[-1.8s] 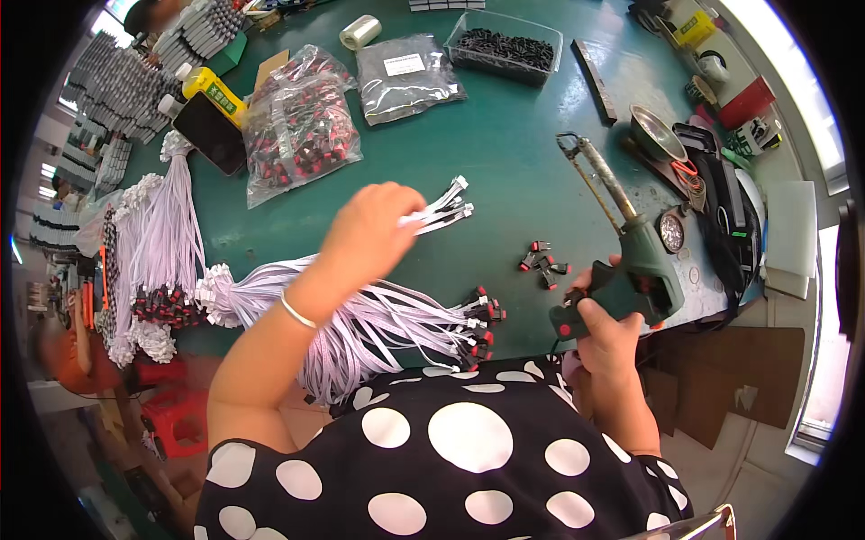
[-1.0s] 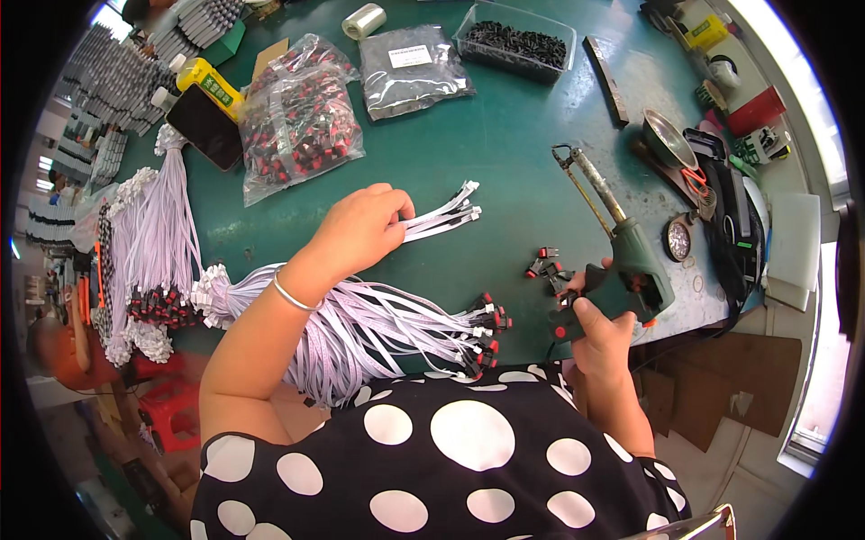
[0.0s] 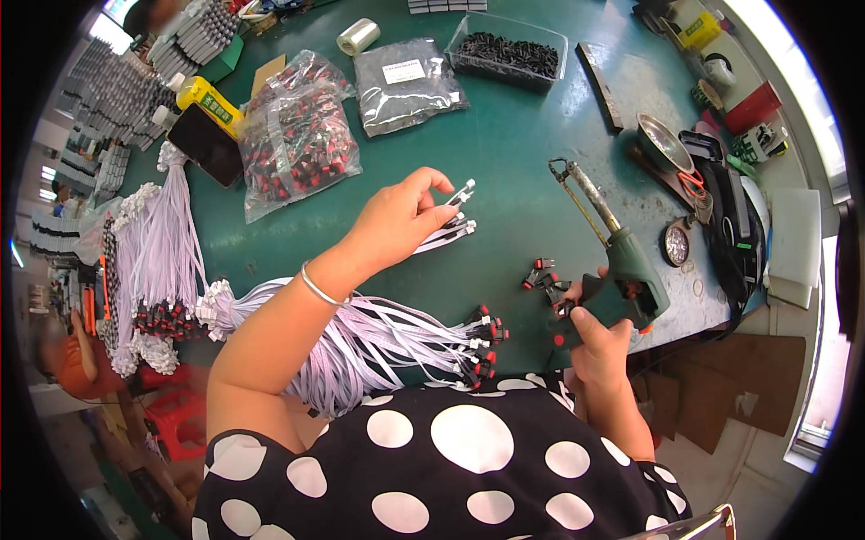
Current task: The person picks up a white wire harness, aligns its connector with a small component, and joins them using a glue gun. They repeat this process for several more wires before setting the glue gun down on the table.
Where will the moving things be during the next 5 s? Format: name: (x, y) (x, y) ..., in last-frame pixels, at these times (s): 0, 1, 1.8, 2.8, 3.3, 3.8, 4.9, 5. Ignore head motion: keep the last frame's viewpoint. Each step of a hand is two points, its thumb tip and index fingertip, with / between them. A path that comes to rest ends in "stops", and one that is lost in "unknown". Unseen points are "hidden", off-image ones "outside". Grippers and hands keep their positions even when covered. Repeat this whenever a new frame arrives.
green soldering gun: (626, 258) (540, 281) (605, 241) (535, 249) (532, 262) (559, 289) (556, 250) (544, 246)
white wire harness with connector: (457, 197) (451, 331) (429, 343) (440, 315) (416, 318) (427, 319) (436, 309) (440, 312)
small black and red push-button switch: (564, 309) (486, 339) (537, 309) (484, 317) (482, 324) (483, 327) (497, 315) (491, 314)
left hand: (448, 216)/(439, 198) (443, 338)/(448, 328) (433, 335)/(444, 321) (452, 326)/(449, 320) (455, 336)/(455, 316) (463, 337)/(456, 326) (451, 323)/(456, 313) (453, 324)/(453, 320)
right hand: (575, 313)/(596, 267) (495, 351)/(492, 297) (539, 324)/(563, 254) (493, 331)/(511, 265) (493, 339)/(502, 271) (510, 336)/(503, 300) (508, 326)/(527, 274) (506, 325)/(517, 278)

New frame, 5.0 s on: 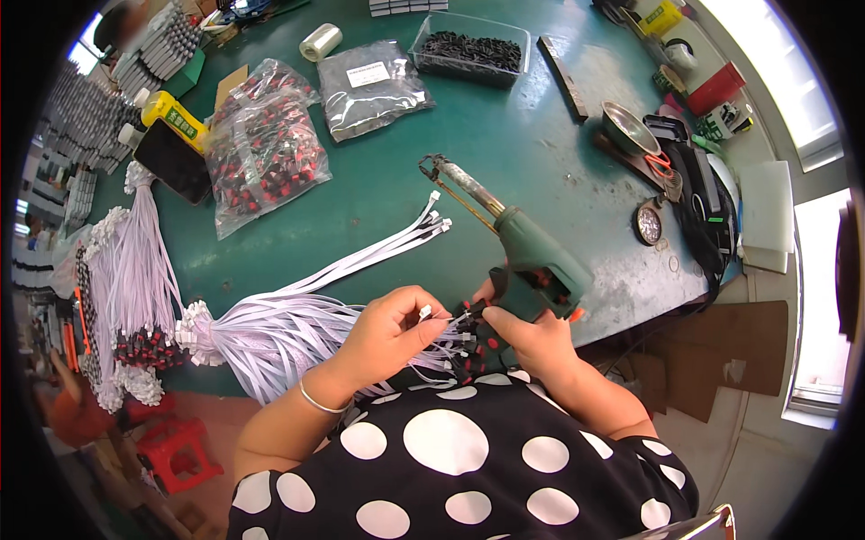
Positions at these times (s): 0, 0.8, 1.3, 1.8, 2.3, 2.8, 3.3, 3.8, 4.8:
green soldering gun: (522, 238) (511, 243) (503, 241) (582, 313) (576, 385) (570, 382) (583, 296) (514, 246) (503, 255)
white wire harness with connector: (424, 313) (426, 329) (426, 334) (421, 315) (427, 307) (425, 305) (427, 328) (421, 312) (434, 336)
small black and red push-button switch: (476, 309) (468, 319) (464, 319) (465, 302) (465, 295) (464, 294) (464, 310) (477, 314) (468, 323)
left hand: (439, 323)/(438, 320) (444, 333)/(440, 328) (445, 331)/(440, 327) (444, 318)/(437, 316) (449, 310)/(440, 309) (446, 309)/(438, 309) (445, 327)/(439, 323) (439, 328)/(433, 321) (451, 333)/(441, 291)
right hand: (492, 319)/(498, 272) (480, 318)/(481, 299) (474, 318)/(478, 295) (540, 349)/(540, 310) (556, 393)/(548, 382) (549, 389)/(549, 379) (538, 346)/(540, 312) (482, 320)/(483, 303) (471, 330)/(475, 305)

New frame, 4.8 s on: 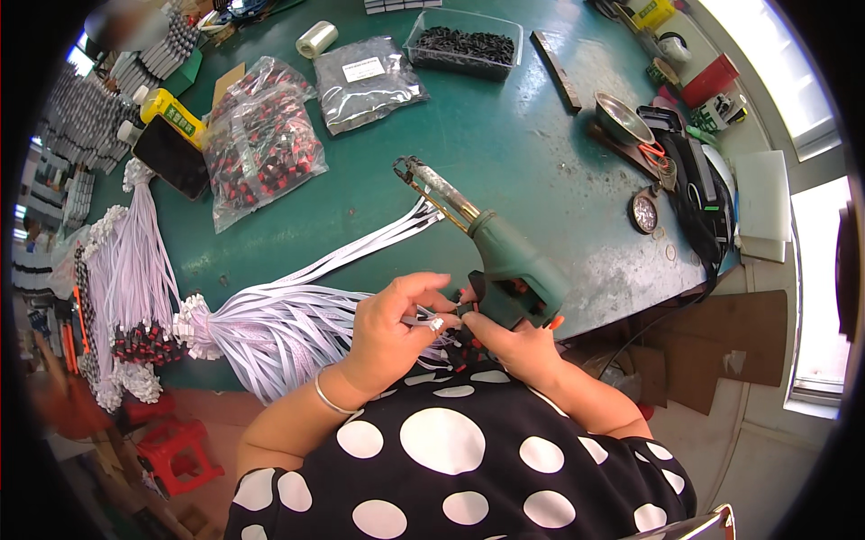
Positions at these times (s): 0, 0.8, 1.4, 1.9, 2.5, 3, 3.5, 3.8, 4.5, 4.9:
green soldering gun: (499, 242) (508, 273) (503, 309) (573, 379) (570, 372) (616, 346) (504, 266) (514, 251) (509, 258) (504, 264)
white wire harness with connector: (431, 324) (447, 307) (441, 311) (432, 288) (431, 285) (433, 293) (441, 310) (456, 303) (449, 297) (448, 296)
small black and red push-button switch: (465, 310) (473, 309) (467, 319) (464, 284) (463, 278) (467, 287) (474, 312) (480, 306) (475, 304) (473, 308)
left hand: (448, 321)/(437, 278) (446, 318)/(444, 313) (457, 318)/(451, 322) (449, 289)/(439, 300) (448, 296)/(442, 296) (448, 308)/(444, 304) (449, 324)/(448, 322) (457, 320)/(451, 312) (451, 314)/(450, 292) (455, 310)/(457, 287)
right hand: (468, 317)/(472, 292) (480, 317)/(474, 294) (470, 335)/(472, 294) (564, 373)/(547, 349) (550, 390)/(540, 363) (562, 354)/(554, 327) (477, 326)/(476, 301) (486, 312)/(489, 295) (480, 313)/(485, 292) (477, 318)/(485, 293)

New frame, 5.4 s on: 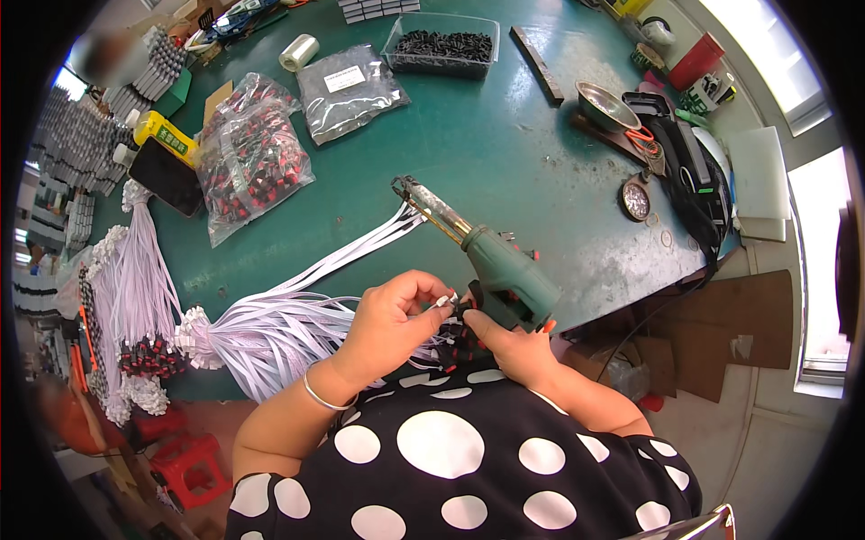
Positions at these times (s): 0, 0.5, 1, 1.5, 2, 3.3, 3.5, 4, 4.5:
green soldering gun: (493, 258) (572, 225) (540, 240) (640, 217) (587, 218) (548, 225) (517, 224) (596, 212) (496, 220)
white wire harness with connector: (441, 302) (426, 377) hidden hidden hidden hidden hidden hidden hidden
white wire harness with connector: hidden (403, 214) (403, 214) (405, 211) (422, 247) (404, 305) (411, 299) (403, 287) (415, 297)
small black and red push-button switch: (462, 309) (457, 379) hidden hidden hidden hidden hidden hidden hidden
small black and red push-button switch: hidden hidden hidden hidden (534, 275) (507, 292) (482, 296) (544, 269) (462, 291)
left hand: (445, 312)/(442, 297) (432, 393)/(460, 359) (382, 240)/(380, 225) (402, 207)/(394, 199) (398, 247)/(401, 227) (406, 314)/(416, 307) (410, 311)/(419, 306) (406, 303)/(416, 296) (414, 307)/(421, 301)
right hand: (468, 311)/(471, 291) (567, 257)/(583, 216) (554, 258)/(570, 208) (587, 269)/(611, 225) (542, 284)/(558, 227) (515, 298)/(517, 251) (490, 299)/(489, 268) (549, 271)/(566, 221) (474, 301)/(469, 269)

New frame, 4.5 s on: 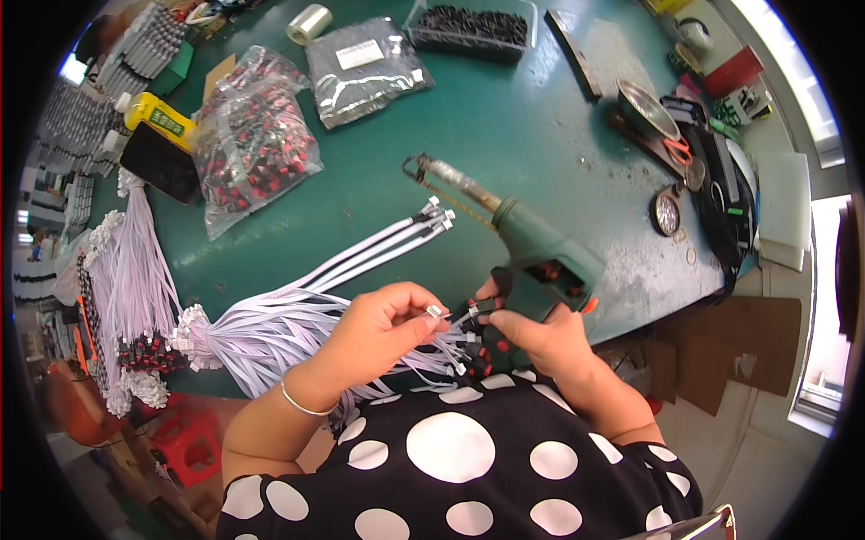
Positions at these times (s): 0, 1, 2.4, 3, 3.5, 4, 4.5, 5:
green soldering gun: (527, 232) (519, 257) (507, 247) (519, 258) (491, 258) (544, 272) (581, 389) (577, 381)
white wire harness with connector: (432, 312) (428, 326) (433, 317) (440, 325) (438, 331) (437, 316) (436, 305) (439, 306)
small black and red push-button switch: (484, 308) (469, 317) (469, 313) (472, 319) (467, 323) (466, 302) (463, 291) (467, 292)
left hand: (430, 322)/(439, 314) (437, 333)/(441, 326) (442, 322)/(439, 320) (448, 326)/(442, 326) (442, 337)/(441, 334) (442, 322)/(437, 319) stops
right hand: (497, 320)/(493, 283) (480, 331)/(475, 284) (487, 321)/(485, 285) (489, 323)/(496, 285) (481, 325)/(474, 298) (513, 330)/(506, 304) (567, 403)/(559, 365) (569, 371)/(552, 369)

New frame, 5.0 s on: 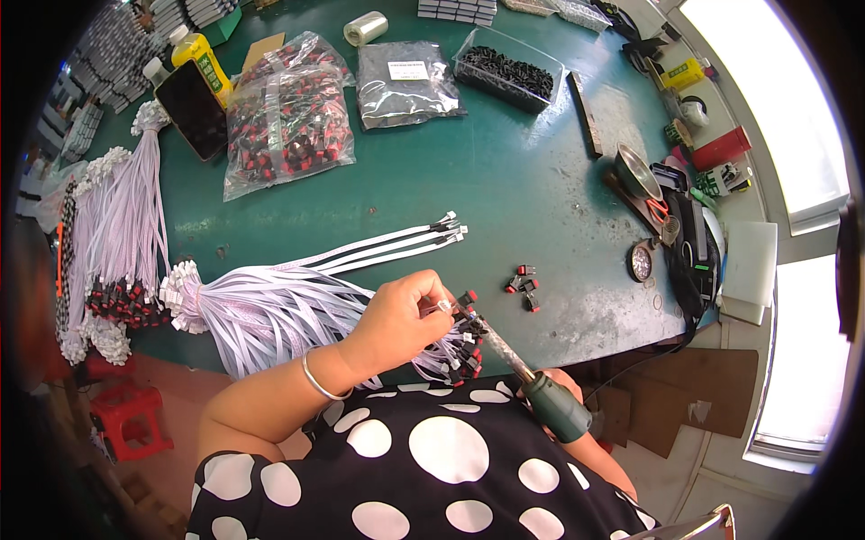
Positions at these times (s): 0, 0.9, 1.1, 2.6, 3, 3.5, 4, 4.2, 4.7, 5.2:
green soldering gun: (549, 398) (574, 369) (555, 396) (516, 254) (511, 253) (503, 261) (504, 314) (518, 287) (498, 255) (493, 256)
white wire harness with connector: (442, 306) (434, 302) (432, 298) (426, 296) (430, 293) (442, 307) (441, 309) (441, 311) (446, 319) (445, 318)
small black and red push-button switch: (468, 298) (459, 292) (456, 289) (475, 315) (469, 315) (464, 317) (465, 328) (470, 321) stops
left hand: (440, 316)/(438, 313) (437, 308)/(431, 307) (439, 304)/(431, 305) (440, 318)/(438, 309) (445, 325)/(442, 299) (445, 328)/(441, 289) (451, 328)/(448, 295) (444, 325)/(444, 313) (445, 327)/(441, 326) (449, 327)/(444, 324)
right hand: (542, 388)/(526, 386) (531, 373)/(530, 353) (544, 392)/(528, 366) (481, 320)/(483, 298) (477, 321)/(482, 296) (468, 326)/(472, 302) (467, 343)/(468, 308) (469, 337)/(473, 308) (471, 320)/(474, 304) (471, 316)/(476, 304)

